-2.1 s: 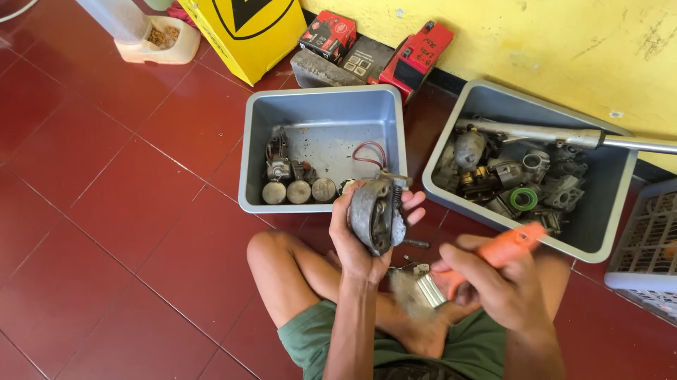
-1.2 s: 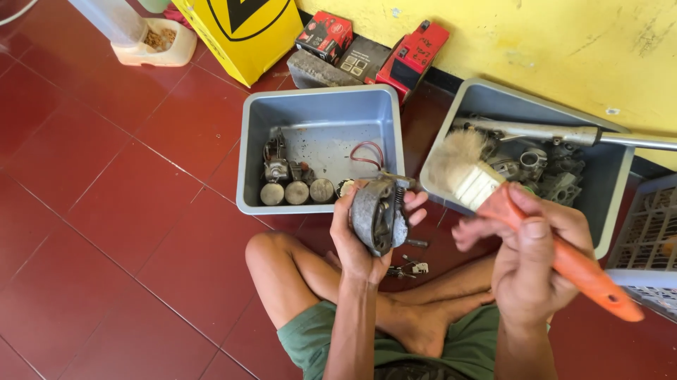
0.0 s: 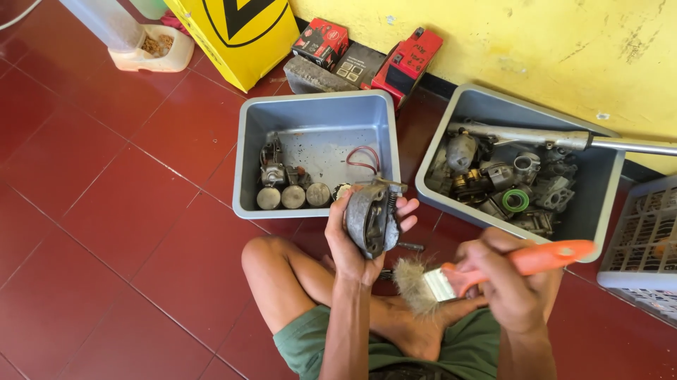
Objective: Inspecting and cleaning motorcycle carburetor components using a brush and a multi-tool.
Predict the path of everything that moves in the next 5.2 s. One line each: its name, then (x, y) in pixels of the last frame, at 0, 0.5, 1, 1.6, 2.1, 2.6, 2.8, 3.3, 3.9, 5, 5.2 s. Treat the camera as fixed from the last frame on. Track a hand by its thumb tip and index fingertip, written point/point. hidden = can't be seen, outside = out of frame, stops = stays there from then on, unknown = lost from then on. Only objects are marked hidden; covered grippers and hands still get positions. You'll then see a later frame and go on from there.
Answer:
orange-handled paintbrush: (481, 272) (460, 276) (467, 236) (498, 212) (458, 248) (433, 266) (457, 267) (491, 211) (467, 218) (477, 264) (514, 283)
grey metal caliper with spring: (371, 218) (368, 217) (365, 209) (372, 211) (366, 202) (363, 196) (352, 196) (373, 218) (383, 221) (360, 195) (406, 184)
left hand: (342, 195)/(382, 183) (339, 192)/(386, 184) (338, 191)/(380, 178) (348, 198)/(372, 169) (337, 192)/(366, 172) (335, 203)/(373, 178) (321, 200)/(352, 177) (363, 226)/(361, 177) (376, 233)/(373, 181) (362, 197)/(354, 176) (433, 196)/(410, 166)
right hand: (481, 253)/(471, 267) (453, 254)/(449, 278) (470, 232)/(460, 226) (500, 208)/(468, 211) (456, 252)/(475, 239) (415, 253)/(404, 238) (447, 256)/(429, 250) (471, 190)/(454, 210) (440, 198)/(444, 210) (478, 256)/(453, 253) (521, 273)/(502, 267)

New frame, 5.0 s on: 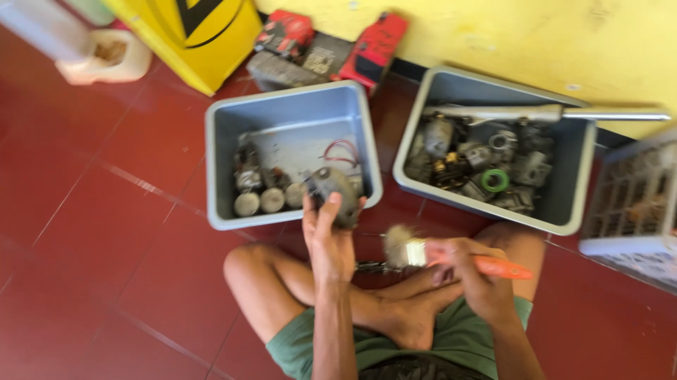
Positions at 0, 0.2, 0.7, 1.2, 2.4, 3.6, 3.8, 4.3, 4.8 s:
orange-handled paintbrush: (455, 256) (496, 269) (483, 275) (480, 272) (460, 271) (444, 270) (447, 264) (425, 250) (433, 240)
grey metal caliper with spring: (334, 196) (403, 174) (479, 156) (475, 162) (489, 112) (458, 136) stops
grey metal caliper with spring and disc: (246, 155) (246, 155) (246, 155) (246, 155) (246, 155) (243, 155) (244, 124) (278, 149) (297, 164)
left hand: (334, 199)/(326, 178) (407, 192)/(383, 162) (455, 190)/(473, 164) (453, 191)/(473, 173) (478, 147)/(481, 128) (246, 163)/(232, 144) (251, 123)/(232, 118) (240, 130)/(291, 96) (253, 151)/(309, 119)
right hand: (455, 248)/(431, 247) (502, 258)/(484, 253) (495, 268)/(477, 263) (492, 264)/(477, 263) (468, 265)/(457, 264) (451, 262)/(444, 266) (454, 255)/(451, 265) (420, 251)/(420, 249) (433, 248)/(422, 236)

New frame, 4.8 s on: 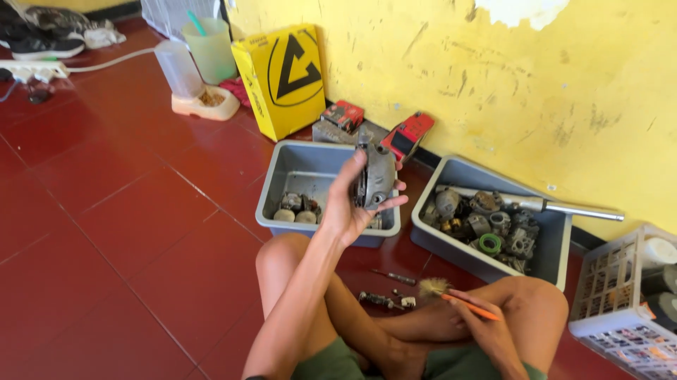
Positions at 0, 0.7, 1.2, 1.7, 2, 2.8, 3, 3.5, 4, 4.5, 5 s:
orange-handled paintbrush: (457, 299) (536, 205) (584, 246) (580, 276) (563, 286) (461, 294) (531, 262) (513, 231) (524, 221) (498, 233) (508, 230)
grey metal caliper with spring and disc: (376, 174) (414, 174) (446, 213) (437, 224) (438, 243) (390, 217) (396, 220) (430, 211) (442, 200) (427, 210) (419, 211)
left hand: (358, 156)/(388, 153) (430, 200)/(395, 161) (455, 242)/(425, 197) (443, 250)/(428, 210) (403, 216)/(445, 229) (364, 207)/(415, 193) (376, 206)/(429, 195) (406, 184)/(421, 194) (419, 207)/(421, 200) (398, 191)/(399, 208) (385, 197)/(400, 204)
right hand: (456, 305)/(447, 295) (549, 189)/(514, 180) (574, 226)/(533, 223) (577, 261)/(542, 255) (558, 285)/(539, 292) (452, 293)/(430, 286) (550, 261)/(517, 246) (521, 219)/(489, 207) (514, 214)/(504, 204) (477, 229)/(468, 226) (493, 224)/(487, 210)

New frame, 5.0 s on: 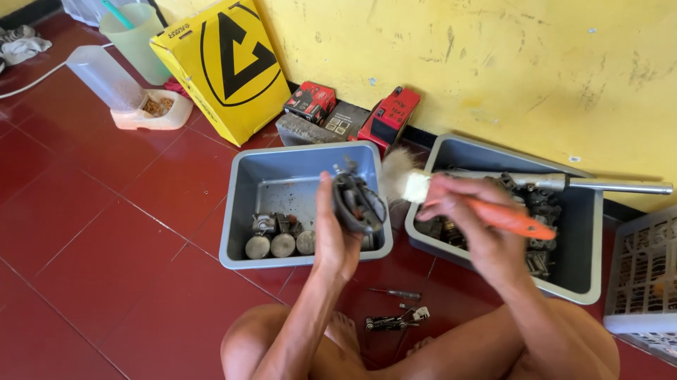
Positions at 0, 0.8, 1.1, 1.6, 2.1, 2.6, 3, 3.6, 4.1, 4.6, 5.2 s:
orange-handled paintbrush: (465, 203) (454, 219) (458, 217) (447, 216) (460, 221) (460, 203) (442, 201) (449, 206) (441, 212) (462, 193) (425, 233)
grey metal caliper with spring and disc: (358, 201) (368, 212) (368, 206) (374, 209) (365, 207) (366, 202) (366, 201) (352, 198) (358, 198) (352, 199) (345, 195)
left hand: (323, 180)/(345, 180) (341, 186)/(364, 175) (341, 188)/(362, 180) (353, 184)/(368, 178) (340, 185)/(360, 174) (341, 188)/(352, 167) (342, 179)/(353, 160) (328, 182)/(337, 167) (332, 177)/(345, 162) (346, 183)/(350, 167) (327, 174)/(331, 172)
right hand: (448, 198)/(440, 181) (435, 217)/(422, 212) (433, 214)/(428, 204) (424, 215)/(415, 203) (444, 217)/(431, 211) (442, 198)/(431, 184) (423, 202)/(413, 188) (429, 203)/(421, 192) (417, 211)/(411, 203) (451, 188)/(442, 177) (402, 231)/(393, 233)

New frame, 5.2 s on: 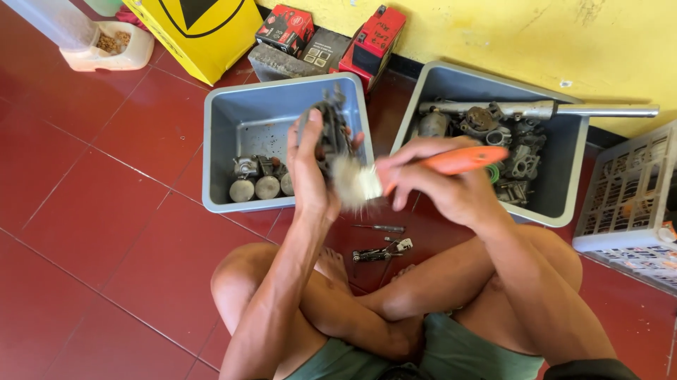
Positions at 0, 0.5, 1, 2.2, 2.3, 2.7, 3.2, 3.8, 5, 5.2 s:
orange-handled paintbrush: (418, 171) (462, 122) (445, 129) (467, 118) (435, 134) (448, 131) (458, 139) (450, 138) (429, 159) (439, 154)
grey metal caliper with spring and disc: (331, 135) (325, 130) (342, 156) (344, 133) (341, 135) (349, 139) (344, 133) (344, 138) (309, 129) (320, 133)
left hand: (310, 111)/(315, 110) (285, 111)/(321, 99) (320, 117)/(343, 114) (334, 117)/(336, 117) (342, 120)/(332, 110) (329, 117)/(335, 103) (341, 130)/(337, 104) (323, 123)/(338, 112) (274, 119)/(303, 104) (280, 114)/(324, 98)
right hand: (393, 169)/(384, 173) (439, 115)/(436, 95) (418, 127)/(421, 124) (439, 108)/(441, 99) (414, 130)/(415, 120) (424, 131)/(426, 116) (427, 142)/(435, 124) (416, 147)/(419, 139) (398, 163)/(398, 157) (411, 157)/(406, 169)

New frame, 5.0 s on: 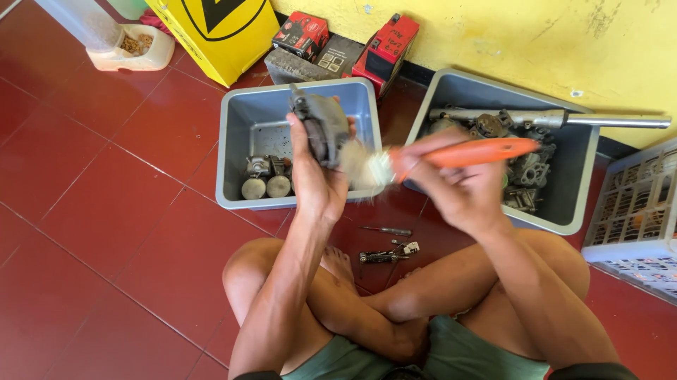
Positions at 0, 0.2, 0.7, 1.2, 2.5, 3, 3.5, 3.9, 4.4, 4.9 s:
orange-handled paintbrush: (439, 157) (449, 152) (430, 176) (451, 175) (446, 161) (415, 175) (479, 129) (460, 129) (456, 167) (454, 148)
grey metal caliper with spring and disc: (322, 127) (332, 131) (328, 128) (338, 134) (340, 144) (324, 136) (340, 139) (342, 135) (327, 148) (323, 148)
left hand: (288, 116)/(317, 103) (294, 111)/(337, 98) (298, 113)/(342, 101) (306, 119)/(349, 118) (299, 116)/(337, 112) (291, 116)/(322, 117) (307, 112)/(331, 91) (316, 110)/(347, 112) (303, 127)/(343, 111) (297, 135)/(338, 115)
right hand: (408, 161)/(408, 155) (421, 154)/(415, 166) (396, 180)/(395, 179) (413, 176)/(410, 173) (414, 162)/(413, 170) (391, 178)/(383, 184) (456, 123)/(451, 123) (437, 121)/(435, 112) (415, 172)/(414, 169) (434, 145)/(448, 131)

